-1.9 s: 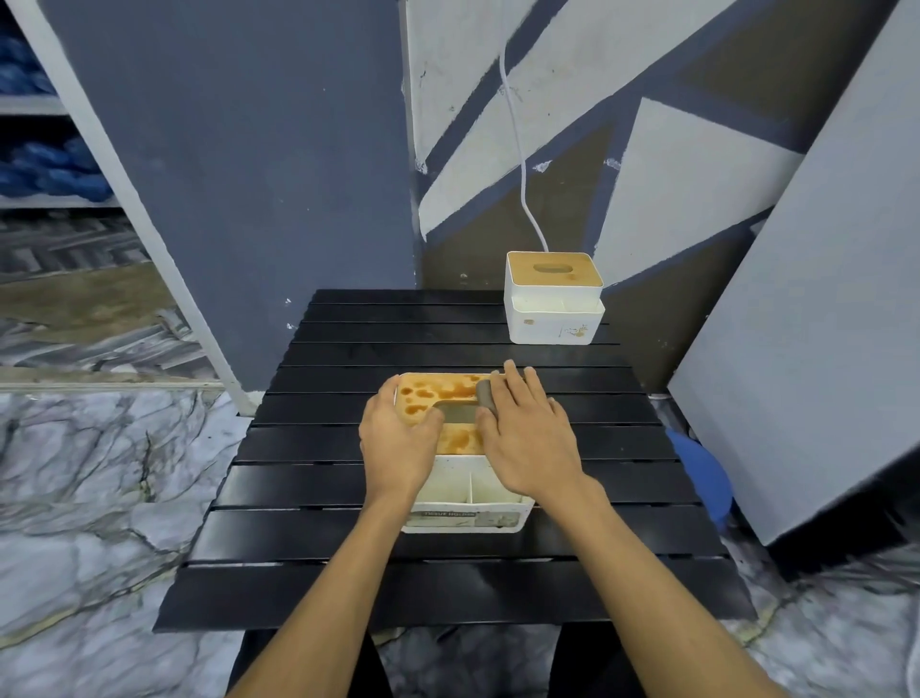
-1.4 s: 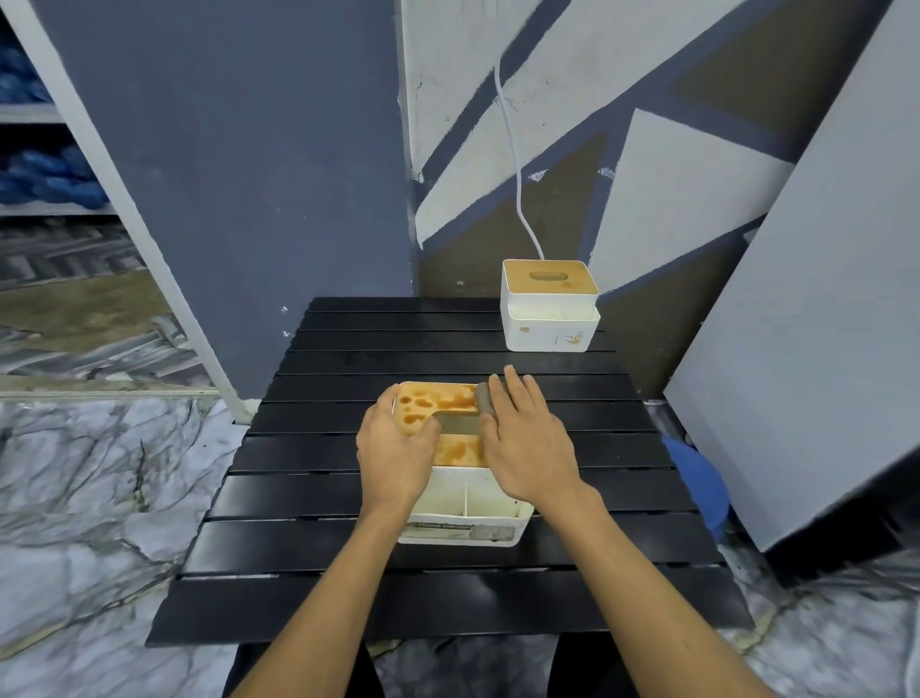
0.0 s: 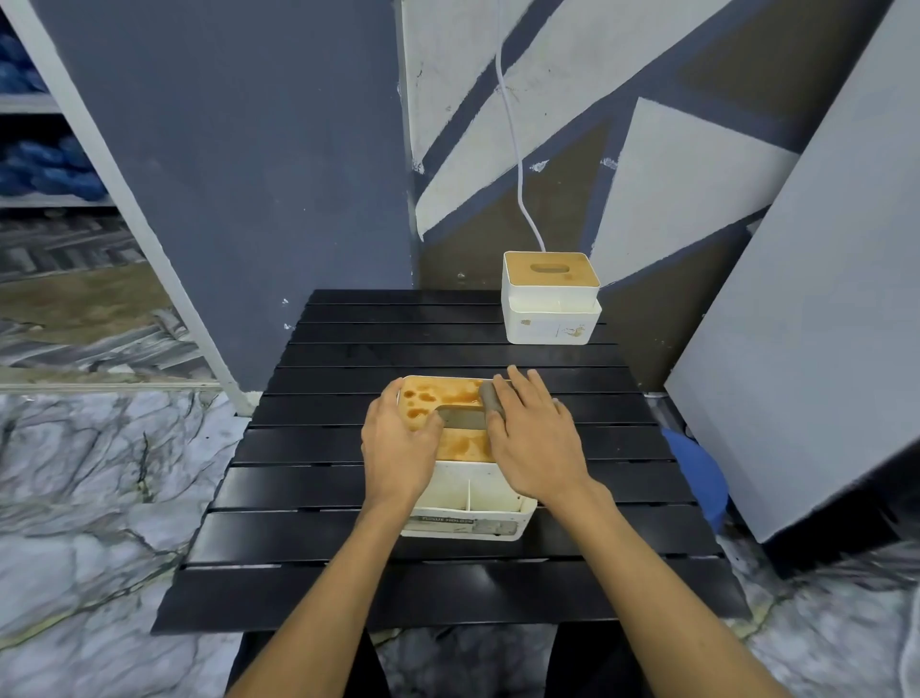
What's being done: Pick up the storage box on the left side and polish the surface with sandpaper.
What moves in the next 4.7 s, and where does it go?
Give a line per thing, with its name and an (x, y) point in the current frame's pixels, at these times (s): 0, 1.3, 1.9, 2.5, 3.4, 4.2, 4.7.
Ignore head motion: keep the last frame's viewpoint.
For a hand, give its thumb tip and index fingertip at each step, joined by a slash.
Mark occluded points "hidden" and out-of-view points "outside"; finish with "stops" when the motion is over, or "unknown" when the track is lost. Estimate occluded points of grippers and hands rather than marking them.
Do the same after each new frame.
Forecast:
white storage box with wooden lid: (460, 456) (453, 465) (457, 442) (460, 435) stops
gray folded sandpaper: (490, 399) (499, 429) (485, 431) (484, 427) (486, 427) (491, 427) (491, 410)
left hand: (434, 410)/(406, 377) (450, 405)/(443, 361) (451, 401)/(405, 371) (464, 403)/(424, 362) (461, 409)/(443, 381) (465, 403)/(438, 371) (463, 408)/(446, 378)
right hand: (492, 403)/(496, 376) (511, 435)/(488, 400) (486, 434)/(492, 394) (490, 442)/(488, 402) (494, 443)/(493, 402) (495, 441)/(498, 405) (494, 418)/(496, 388)

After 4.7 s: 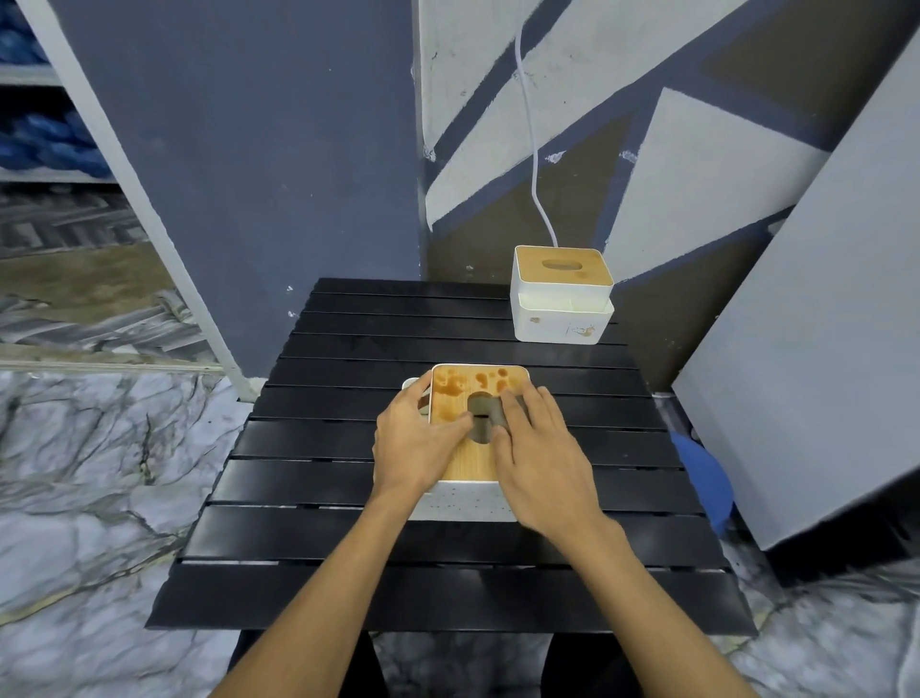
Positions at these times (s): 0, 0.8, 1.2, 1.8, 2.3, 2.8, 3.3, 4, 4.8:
gray folded sandpaper: (497, 413) (498, 400) (494, 391) (498, 385) (502, 379) (502, 377) (512, 403) (495, 427) (495, 434)
left hand: (468, 410)/(451, 378) (467, 410)/(452, 381) (471, 410)/(447, 372) (476, 412)/(450, 371) (475, 419)/(457, 373) (479, 422)/(459, 372) (472, 416)/(456, 358) (441, 412)/(402, 380) (441, 412)/(405, 378)
right hand: (500, 423)/(503, 390) (501, 409)/(499, 383) (497, 397)/(499, 364) (497, 386)/(500, 358) (504, 385)/(507, 356) (506, 380)/(505, 354) (522, 408)/(507, 384) (501, 434)/(493, 395) (499, 445)/(496, 411)

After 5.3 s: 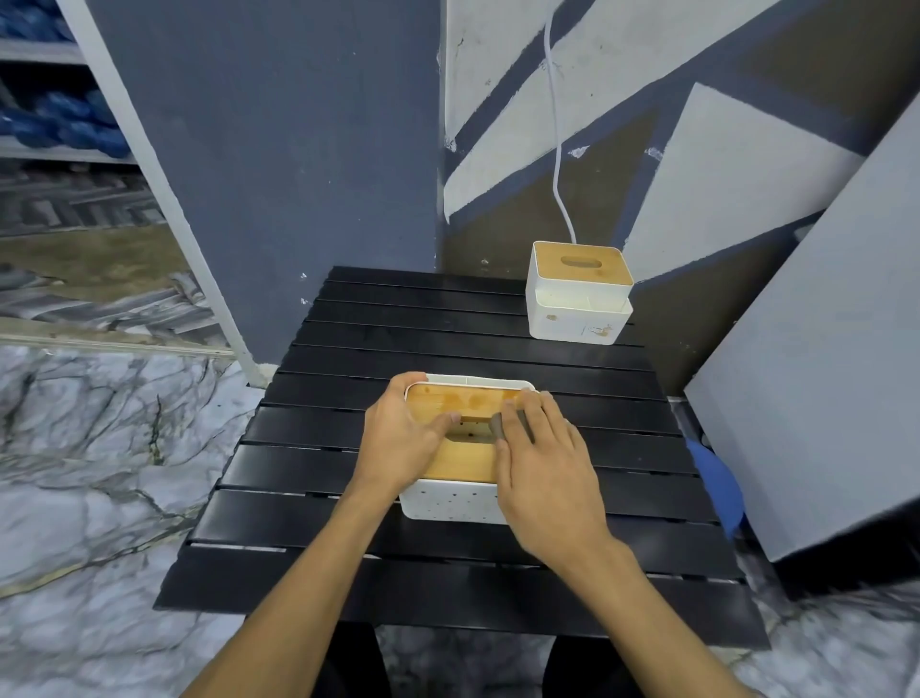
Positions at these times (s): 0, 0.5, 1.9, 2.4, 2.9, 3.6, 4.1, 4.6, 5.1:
white storage box with wooden lid: (467, 448) (467, 445) (474, 454) (476, 456) (476, 456) (476, 457) (477, 457) (460, 466) (463, 456)
gray folded sandpaper: (499, 427) (490, 417) (494, 390) (489, 396) (494, 411) (499, 407) (499, 404) (490, 426) (489, 431)
left hand: (455, 410)/(426, 374) (456, 407)/(426, 372) (460, 414)/(430, 378) (463, 415)/(432, 379) (465, 416)/(434, 379) (465, 416)/(436, 380) (464, 417)/(437, 381) (470, 417)/(467, 370) (447, 404)/(409, 369)
right hand: (504, 438)/(506, 413) (499, 422)/(489, 405) (498, 395)/(505, 359) (494, 401)/(497, 365) (504, 417)/(497, 385) (508, 406)/(505, 378) (504, 404)/(503, 373) (497, 433)/(483, 393) (490, 438)/(493, 414)

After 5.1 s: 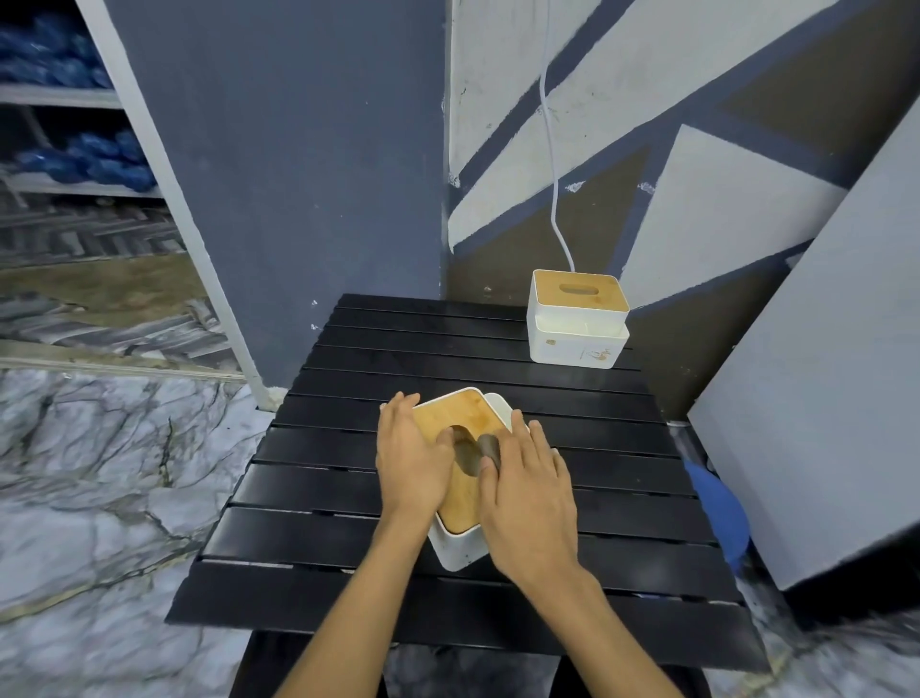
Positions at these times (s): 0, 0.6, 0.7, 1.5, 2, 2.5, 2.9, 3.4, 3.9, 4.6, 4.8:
white storage box with wooden lid: (464, 475) (475, 471) (474, 470) (477, 473) (477, 476) (479, 476) (477, 477) (480, 478) (482, 478) stops
gray folded sandpaper: (489, 449) (474, 429) (481, 447) (474, 415) (475, 406) (477, 401) (480, 412) (480, 406) stops
left hand: (450, 424)/(413, 390) (452, 420)/(440, 385) (452, 420)/(438, 384) (455, 420)/(444, 382) (456, 420)/(446, 382) (460, 418)/(451, 383) (462, 418)/(456, 386) stops
right hand: (489, 456)/(493, 434) (483, 440)/(483, 401) (489, 462)/(488, 420) (480, 423)/(485, 394) (482, 413)/(490, 385) (482, 409)/(489, 379) (486, 413)/(489, 391) (487, 409)/(489, 388) (487, 402)/(489, 383) stops

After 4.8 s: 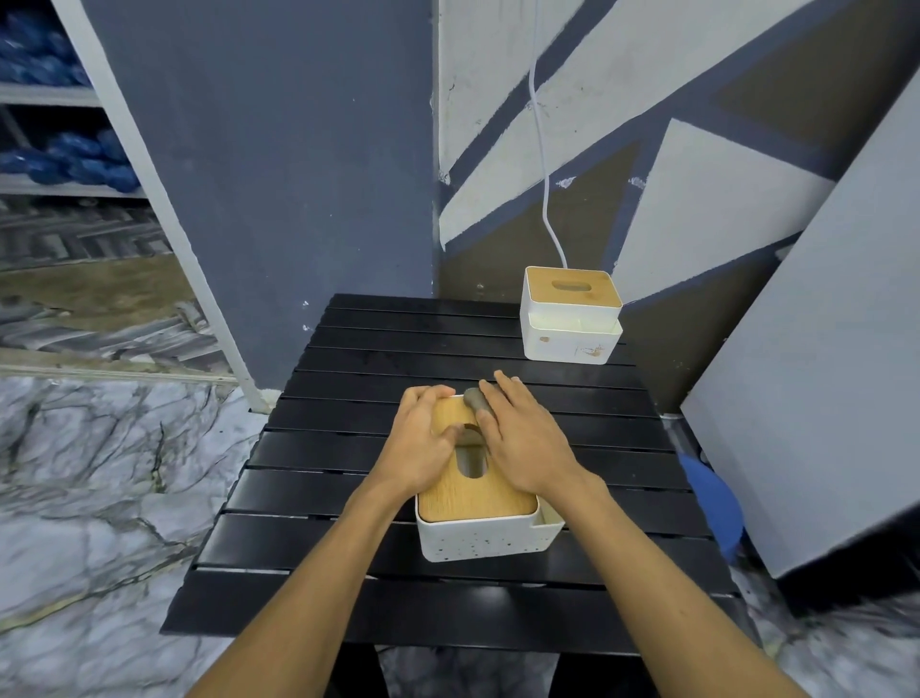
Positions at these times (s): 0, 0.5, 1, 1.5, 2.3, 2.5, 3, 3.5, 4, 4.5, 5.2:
white storage box with wooden lid: (484, 479) (482, 479) (481, 482) (475, 465) (444, 462) (435, 458) (442, 457) (446, 459) (437, 457) (441, 458) (450, 458)
gray folded sandpaper: (476, 400) (482, 406) (496, 407) (535, 405) (488, 444) (470, 445) (470, 446) (481, 460) (438, 463) (441, 432) (444, 432)
left hand: (458, 420)/(453, 385) (458, 419)/(456, 374) (501, 421)/(483, 403) (500, 410)/(478, 382) (446, 386)/(433, 360) (428, 387)/(422, 354) (423, 377)/(428, 354) (429, 379)/(436, 357) (421, 380)/(434, 359) (427, 378)/(439, 357) (437, 377)/(450, 357)
right hand: (481, 407)/(482, 379) (491, 409)/(483, 384) (496, 409)/(486, 386) (530, 385)/(512, 367) (494, 454)/(478, 409) (479, 453)/(465, 411) (490, 453)/(474, 411) (496, 471)/(482, 424) (455, 476)/(443, 424) (455, 446)/(446, 399) (453, 446)/(445, 397)

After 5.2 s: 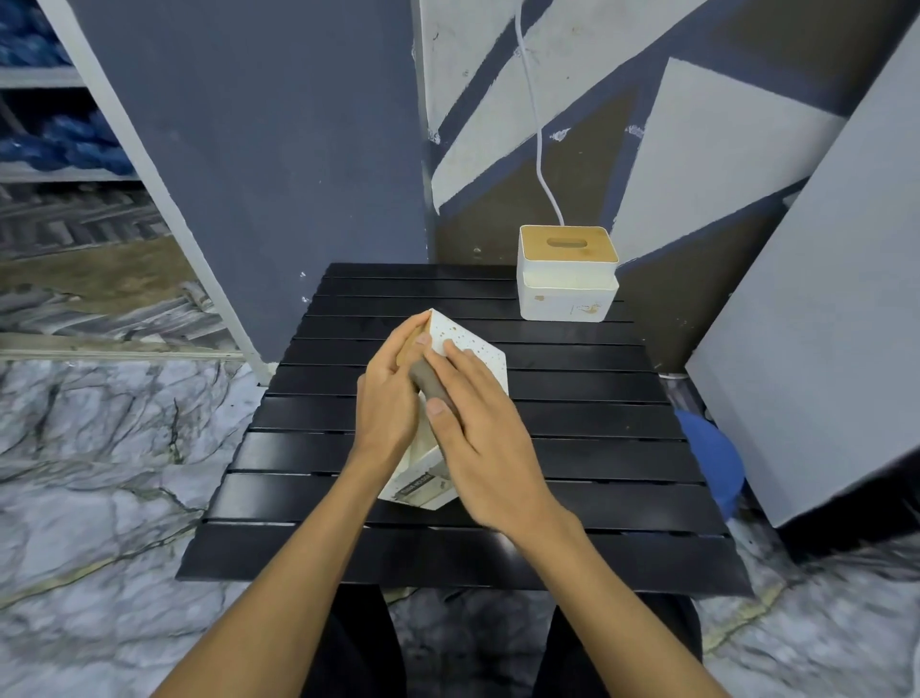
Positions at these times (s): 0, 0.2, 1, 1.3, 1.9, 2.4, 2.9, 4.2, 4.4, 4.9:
gray folded sandpaper: (428, 383) (460, 387) (463, 380) (445, 388) (474, 378) (460, 387) (432, 393) (438, 404) (457, 375) (486, 366)
right hand: (436, 394)/(430, 350) (470, 401)/(462, 361) (474, 389)/(469, 353) (456, 399)/(450, 359) (484, 389)/(476, 351) (469, 398)/(455, 364) (446, 405)/(435, 364) (450, 417)/(446, 370) (464, 386)/(460, 351) (494, 380)/(493, 345)

